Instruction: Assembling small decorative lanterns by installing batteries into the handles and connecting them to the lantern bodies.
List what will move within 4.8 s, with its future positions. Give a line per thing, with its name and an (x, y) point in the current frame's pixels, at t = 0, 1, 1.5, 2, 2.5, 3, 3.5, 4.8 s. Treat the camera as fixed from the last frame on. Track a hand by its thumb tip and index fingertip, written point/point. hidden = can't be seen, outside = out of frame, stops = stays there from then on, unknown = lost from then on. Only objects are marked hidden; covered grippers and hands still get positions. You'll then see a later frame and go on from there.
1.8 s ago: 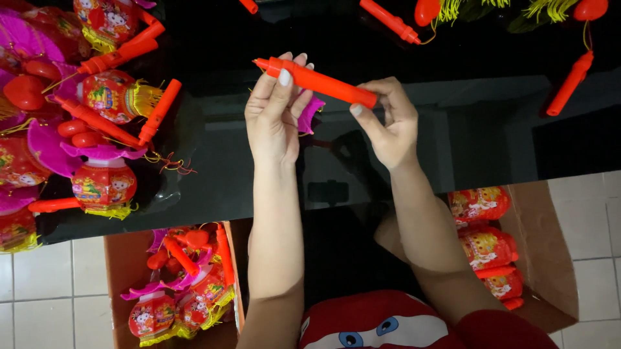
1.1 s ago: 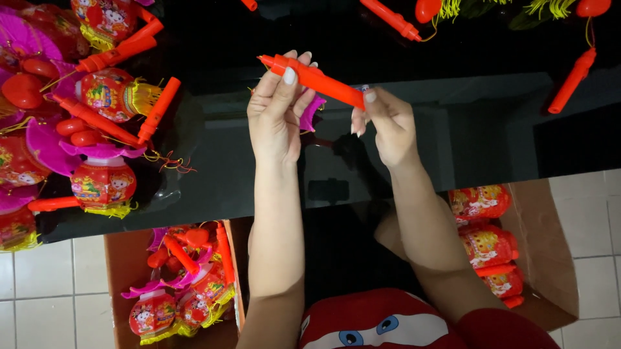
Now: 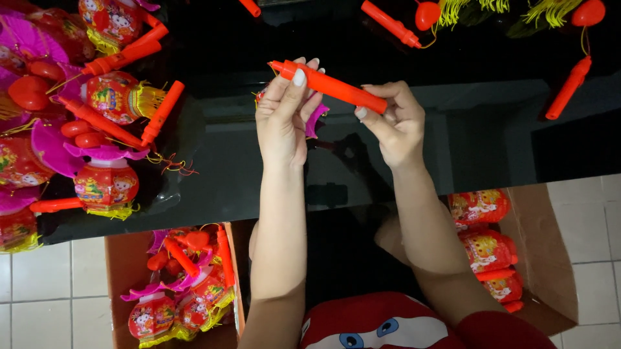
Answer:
red handle tube: (340, 90) (343, 98) (350, 78) (303, 90) (320, 88) (335, 93) (360, 108) (356, 104)
red pointed handle cap: (281, 68) (292, 71) (280, 86) (280, 88) (294, 76) (306, 87) (335, 98) (330, 94)
round red lantern with magenta top and yellow tassel: (281, 109) (281, 109) (281, 109) (281, 109) (281, 109) (281, 109) (296, 106) (282, 109)
blue and white battery: hidden hidden hidden hidden (371, 109) (383, 93) (396, 77) hidden
blue and white battery: hidden hidden hidden (367, 102) (367, 102) (367, 102) (367, 102) (404, 71)
left hand: (300, 76)/(303, 59) (311, 77)/(311, 64) (292, 82)/(307, 79) (299, 80)/(302, 80) (302, 71)/(316, 85) (321, 79)/(326, 97) (355, 91)/(349, 115) (347, 89)/(347, 110)
right hand: (358, 110)/(367, 94) (348, 115)/(357, 91) (355, 103)/(363, 69) (353, 101)/(357, 86) (366, 117)/(369, 102) (386, 103)/(389, 78) (394, 86)/(409, 61) (406, 71)/(420, 54)

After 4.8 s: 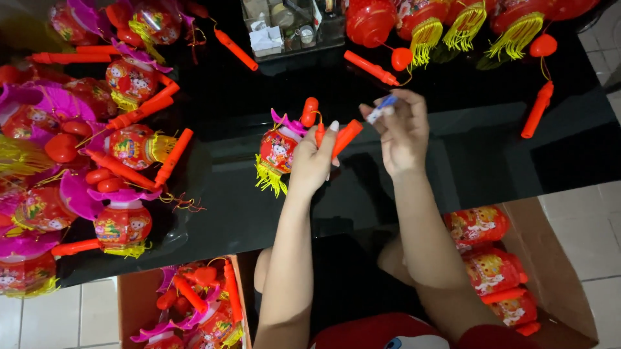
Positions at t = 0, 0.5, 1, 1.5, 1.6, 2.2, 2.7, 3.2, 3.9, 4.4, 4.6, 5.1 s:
red handle tube: (343, 139) (350, 140) (347, 135) (329, 143) (330, 141) (336, 138) (354, 149) (343, 138) (347, 145) (345, 147) (349, 152) (353, 154)
red pointed handle cap: (320, 132) (326, 133) (316, 130) (309, 120) (313, 122) (310, 120) (321, 121) (312, 115) (313, 117) (318, 118) (322, 119) (330, 120)
blue and white battery: (381, 109) (373, 117) (371, 109) (315, 131) (318, 130) hidden hidden hidden hidden hidden hidden hidden
left hand: (334, 127)/(336, 144) (340, 127)/(343, 145) (312, 120)/(328, 125) (306, 118)/(312, 107) (311, 117)/(314, 108) (319, 117)/(316, 117) (333, 125)/(331, 111) (321, 120)/(316, 108) (323, 122)/(318, 109) (326, 124)/(322, 109) (328, 126)/(327, 110) (338, 127)/(334, 110)
right hand: (384, 108)/(394, 93) (373, 118)/(382, 109) (352, 131)/(350, 115) (333, 143)/(321, 131) (334, 143)/(324, 128) (333, 142)/(335, 131) (352, 140)/(342, 137) (338, 141)/(338, 128) (349, 139)/(339, 130) (344, 142)/(337, 137) (348, 137)/(340, 149) (345, 136)/(342, 151)

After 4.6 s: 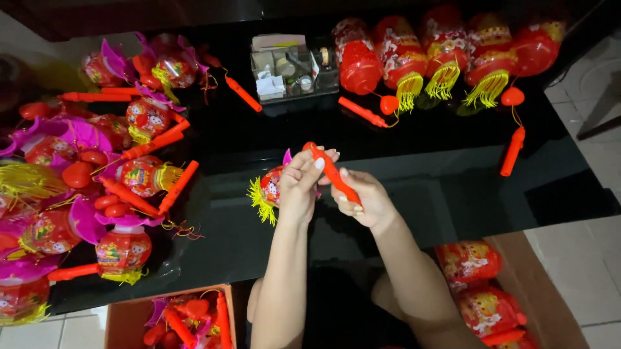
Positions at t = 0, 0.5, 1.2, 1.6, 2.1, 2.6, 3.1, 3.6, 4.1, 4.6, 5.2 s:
left hand: (322, 161)/(321, 147) (331, 162)/(327, 147) (330, 160)/(327, 146) (329, 158)/(329, 147) (332, 158)/(337, 151) (331, 156)/(334, 148) (330, 157)/(332, 150) (334, 159)/(334, 147) (335, 160)/(337, 149) (336, 161)/(338, 152) (317, 156)/(320, 146)
right hand: (340, 171)/(333, 182) (337, 170)/(334, 183) (339, 167)/(337, 181) (340, 164)/(335, 182) (339, 168)/(338, 182) (338, 170)/(330, 175) (343, 164)/(335, 182) (339, 169)/(331, 173) (339, 169)/(334, 179) (340, 170)/(337, 184) (346, 165)/(343, 191)

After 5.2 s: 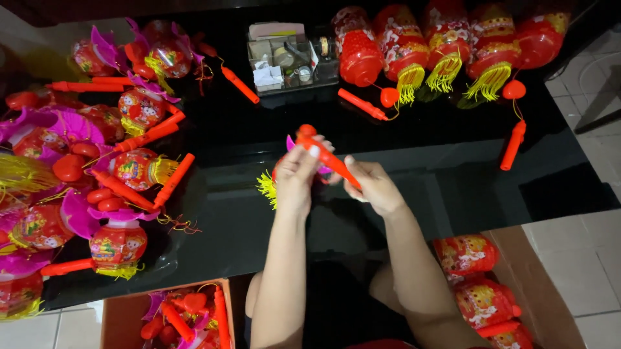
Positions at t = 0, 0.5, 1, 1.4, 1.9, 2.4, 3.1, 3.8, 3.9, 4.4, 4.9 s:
red handle tube: (339, 168) (339, 157) (342, 164) (340, 160) (343, 163) (346, 159) (347, 163) (325, 197) (322, 201) (360, 174) (398, 152)
red pointed handle cap: (306, 142) (296, 149) (301, 158) (295, 159) (300, 158) (301, 157) (301, 157) (304, 162) (304, 162) (341, 168) (343, 169)
blue and white battery: hidden hidden hidden hidden hidden hidden hidden (310, 168) (309, 171) (340, 185) (341, 188)
left hand: (317, 150)/(319, 139) (305, 149)/(310, 142) (308, 155)/(313, 149) (302, 155)/(311, 150) (303, 156)/(311, 149) (304, 156)/(312, 147) (305, 155)/(314, 147) (299, 160)/(312, 157) (299, 162)/(313, 157) (333, 162)/(350, 166) (338, 162)/(355, 167)
right hand: (346, 158)/(343, 185) (351, 160)/(356, 161) (363, 156)/(370, 183) (358, 166)/(358, 154) (357, 166)/(357, 169) (360, 163)/(361, 154) (364, 162)/(362, 171) (327, 210)/(322, 214) (323, 217)/(317, 220) (366, 145)/(363, 142) (434, 133)/(413, 136)

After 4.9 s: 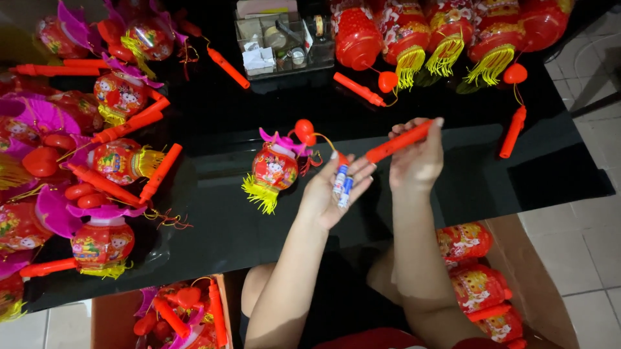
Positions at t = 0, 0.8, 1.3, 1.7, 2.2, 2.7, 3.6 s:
red handle tube: (400, 142) (336, 172) (355, 158) (357, 153) (372, 155) (350, 163) (355, 165)
red pointed handle cap: (342, 159) (312, 156) (311, 148) (323, 151) (319, 158) (304, 153) (304, 155)
round red lantern with magenta top and yellow tassel: (275, 168) (254, 159) (251, 161) (257, 171) stops
blue and white battery: (345, 192) (327, 174) (354, 179) (358, 177) (367, 172) hidden hidden
blue and white battery: (340, 179) (318, 167) (347, 160) (341, 158) (335, 173) stops
left hand: (336, 152)/(354, 157) (304, 153)/(317, 146) (301, 145)/(314, 138) (317, 147)/(327, 143) (316, 156)/(322, 158) (300, 151)/(312, 146) (311, 154)/(317, 147)
right hand: (438, 121)/(416, 124) (323, 179)/(322, 171) (346, 171)/(355, 167) (341, 163)/(358, 152) (392, 145)/(385, 145) (359, 170)/(368, 161) (369, 180)/(378, 156)

